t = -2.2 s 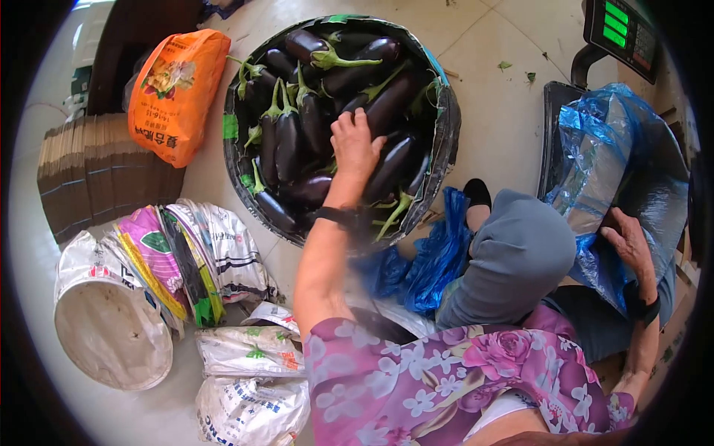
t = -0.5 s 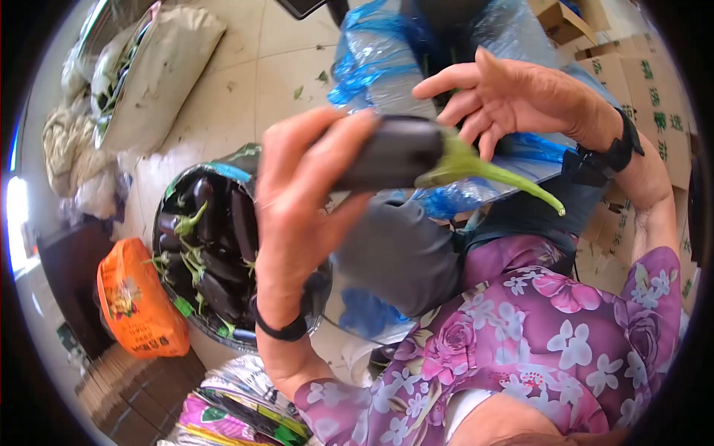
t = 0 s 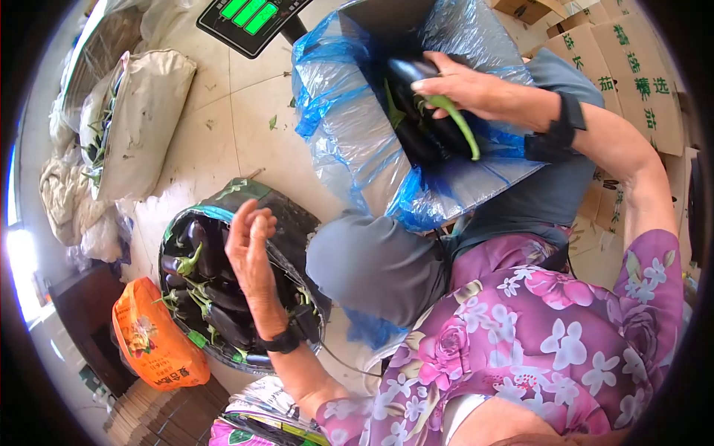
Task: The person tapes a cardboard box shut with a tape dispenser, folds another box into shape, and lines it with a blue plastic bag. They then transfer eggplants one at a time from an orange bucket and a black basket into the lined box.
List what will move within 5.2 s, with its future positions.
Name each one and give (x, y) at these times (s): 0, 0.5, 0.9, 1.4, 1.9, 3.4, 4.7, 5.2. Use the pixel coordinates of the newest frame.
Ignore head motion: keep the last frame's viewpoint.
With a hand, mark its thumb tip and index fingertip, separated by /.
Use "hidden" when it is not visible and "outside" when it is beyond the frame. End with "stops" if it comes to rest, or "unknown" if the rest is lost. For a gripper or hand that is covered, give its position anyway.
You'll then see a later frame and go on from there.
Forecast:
dark purple eggplant with long green stem: (417, 78) (426, 92) (429, 87) (413, 97) (423, 90) (415, 106) (424, 90) (415, 92)
left hand: (259, 218)/(255, 202) (302, 236)/(299, 225) (330, 222)/(326, 212) (349, 219)/(341, 207) (351, 233)/(341, 221) (346, 232)/(341, 224) (351, 208)/(350, 202) (305, 167)/(299, 148)
right hand: (416, 88)/(420, 66) (423, 107)/(440, 90) (418, 96)/(442, 84) (406, 120)/(427, 84) (438, 103)/(431, 61) (425, 145)/(425, 141) (434, 154)/(442, 155) (478, 80)/(473, 33)

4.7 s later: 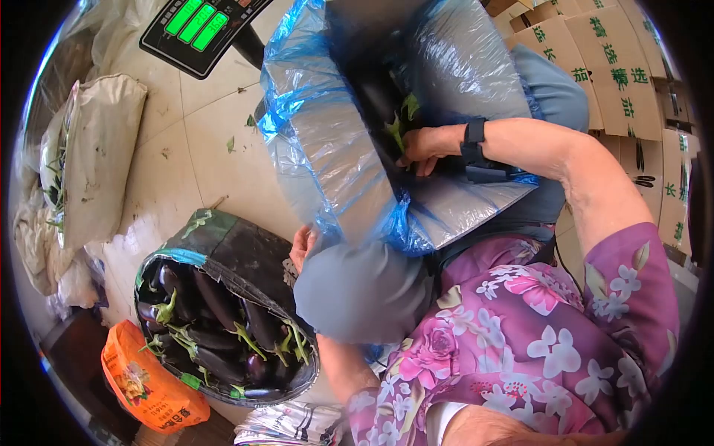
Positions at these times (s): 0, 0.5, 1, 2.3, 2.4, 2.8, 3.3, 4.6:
dark purple eggplant with long green stem: hidden hidden hidden (173, 369) (173, 369) (168, 355) (176, 426) (349, 163)
left hand: (317, 231)/(315, 224) (264, 204)/(255, 182) (315, 205)/(317, 199) (212, 384)/(202, 388) (197, 376)/(183, 383) (173, 347)/(160, 351) (187, 441)/(181, 444) (258, 312)/(255, 300)
right hand: (395, 163)/(402, 162) (436, 85)/(430, 37) (432, 39)/(426, 31) (387, 99)/(363, 73) (383, 170)/(357, 138) (385, 268)/(386, 237) (299, 268)/(292, 244) (364, 175)/(344, 179)

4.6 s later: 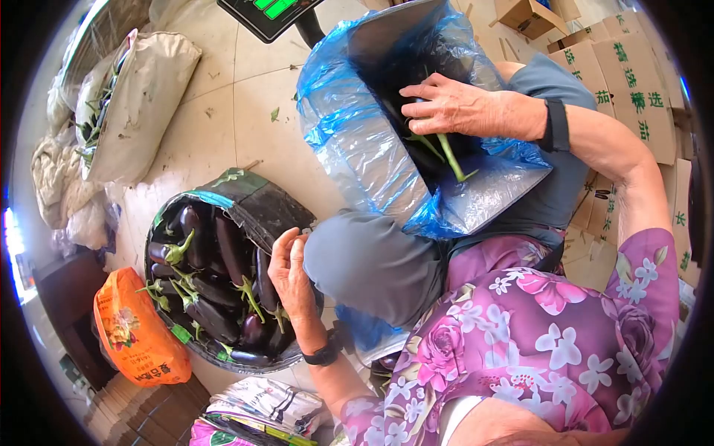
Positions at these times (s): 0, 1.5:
left hand: (299, 242)/(297, 231) (237, 354)/(229, 361)
right hand: (436, 124)/(420, 122) (439, 114)/(418, 102)

